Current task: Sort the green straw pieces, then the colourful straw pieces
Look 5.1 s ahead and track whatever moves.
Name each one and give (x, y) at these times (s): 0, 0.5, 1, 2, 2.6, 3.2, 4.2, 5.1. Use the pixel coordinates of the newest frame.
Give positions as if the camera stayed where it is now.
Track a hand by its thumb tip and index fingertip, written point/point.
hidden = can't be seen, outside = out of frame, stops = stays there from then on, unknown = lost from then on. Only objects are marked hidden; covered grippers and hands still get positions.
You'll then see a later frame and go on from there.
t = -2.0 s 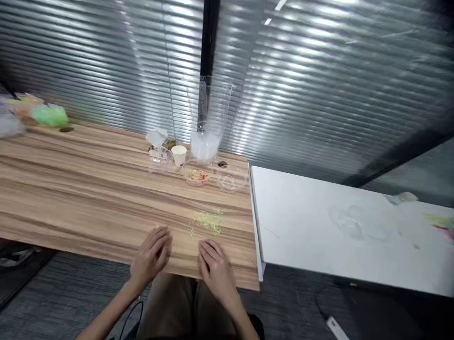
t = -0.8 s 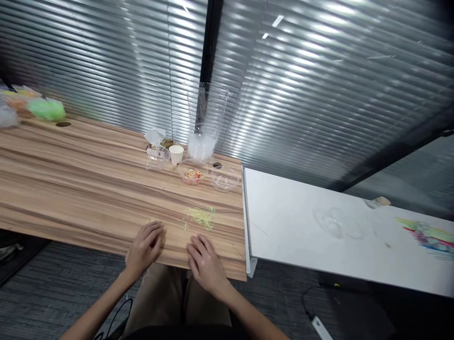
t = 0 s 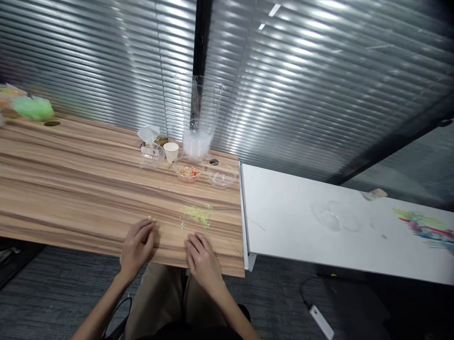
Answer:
left hand: (154, 232)/(159, 227) (165, 240)/(172, 228) (172, 245)/(175, 224) (176, 242)/(178, 221) (176, 244)/(181, 225) (178, 244)/(181, 223) (180, 239)/(179, 218) (182, 244)/(182, 222)
right hand: (191, 253)/(184, 243) (192, 251)/(184, 242) (189, 250)/(187, 234) (194, 249)/(196, 228) (195, 248)/(191, 237) (200, 250)/(199, 236) (184, 239)/(181, 224) (192, 237)/(185, 229)

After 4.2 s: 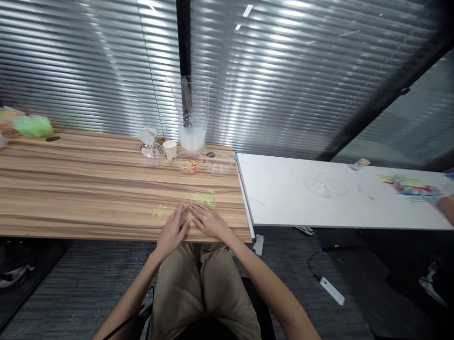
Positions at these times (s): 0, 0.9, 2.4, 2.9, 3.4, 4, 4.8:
left hand: (189, 220)/(186, 203) (192, 224)/(189, 205) (173, 226)/(171, 207) (181, 217)/(191, 201) (187, 209)/(194, 201) (200, 229)/(210, 217) (185, 209)/(187, 194)
right hand: (193, 220)/(188, 208) (200, 216)/(192, 212) (230, 211)/(221, 208) (229, 210)/(221, 207) (231, 210)/(224, 207) (232, 210)/(225, 208) (230, 212)/(221, 201)

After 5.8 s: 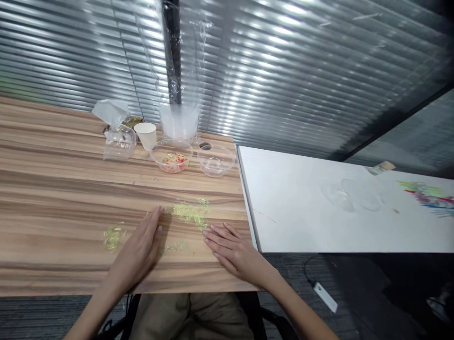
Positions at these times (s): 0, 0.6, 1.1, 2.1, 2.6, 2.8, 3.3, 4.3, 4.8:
left hand: (160, 233)/(161, 208) (160, 230)/(164, 209) (158, 229)/(156, 205) (162, 234)/(165, 210) (161, 256)/(168, 229) (153, 253)/(163, 233) (165, 228)/(174, 208) (166, 228)/(174, 209) (152, 228)/(164, 211)
right hand: (217, 254)/(202, 243) (205, 241)/(191, 232) (179, 219)/(175, 207) (175, 233)/(167, 225) (174, 234)/(165, 224) (176, 237)/(164, 231) (179, 245)/(171, 249) (177, 229)/(173, 225) (184, 222)/(178, 222)

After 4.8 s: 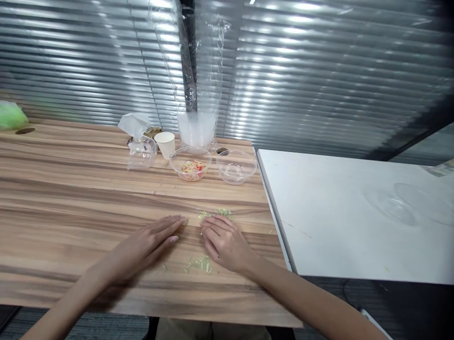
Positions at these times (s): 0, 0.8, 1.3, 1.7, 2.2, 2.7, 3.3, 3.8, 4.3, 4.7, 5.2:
pile of green straw pieces: (214, 216) (202, 217) (204, 217) (202, 216) (208, 215) (216, 224) (215, 221) (214, 222) (214, 219) (210, 212) (209, 211)
left hand: (173, 239)/(185, 220) (185, 220)/(189, 220) (188, 232)/(194, 219) (193, 222)/(193, 222) (181, 225)/(178, 231) (163, 239)/(158, 242) (196, 246)/(210, 219) (199, 257)/(210, 226) (203, 255)/(215, 225) (196, 253)/(201, 224) (191, 248)/(195, 219)
right hand: (206, 234)/(200, 233) (200, 239)/(192, 234) (194, 242)/(189, 230) (199, 234)/(194, 226) (198, 241)/(190, 237) (170, 305)/(160, 283) (223, 260)/(210, 239) (221, 250)/(208, 226) (220, 238)/(207, 216) (229, 240)/(215, 233) (224, 245)/(206, 236)

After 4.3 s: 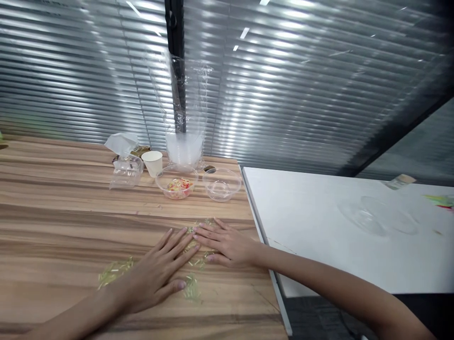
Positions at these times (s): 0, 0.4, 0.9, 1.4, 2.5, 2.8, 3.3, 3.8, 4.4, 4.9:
pile of green straw pieces: (201, 241) (196, 233) (195, 232) (196, 228) (192, 228) (192, 228) (194, 229) (195, 229) (196, 232) (199, 230)
left hand: (186, 284)/(200, 247) (179, 282)/(186, 247) (174, 276)/(179, 241) (170, 230)/(172, 212) (176, 236)/(187, 219) (169, 249)/(183, 228) (159, 241)/(166, 211) (166, 239)/(184, 226) (115, 266)/(141, 249) (152, 239)/(166, 227)
right hand: (206, 262)/(193, 237) (216, 264)/(200, 256) (210, 269)/(192, 261) (215, 254)/(196, 245) (215, 246)/(198, 237) (215, 245)/(199, 235) (214, 242)/(202, 233) (213, 240)/(202, 231) (215, 237)/(203, 231) (215, 230)/(205, 224)

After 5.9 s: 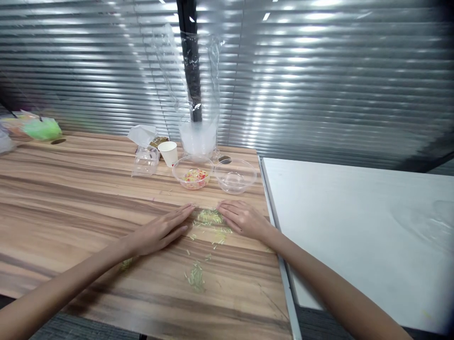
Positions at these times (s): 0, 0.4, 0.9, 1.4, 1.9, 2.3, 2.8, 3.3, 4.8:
left hand: (187, 228)/(196, 209) (188, 228)/(197, 212) (187, 249)/(203, 227) (196, 246)/(212, 226) (189, 249)/(204, 228) (185, 248)/(199, 225) (184, 254)/(194, 229) stops

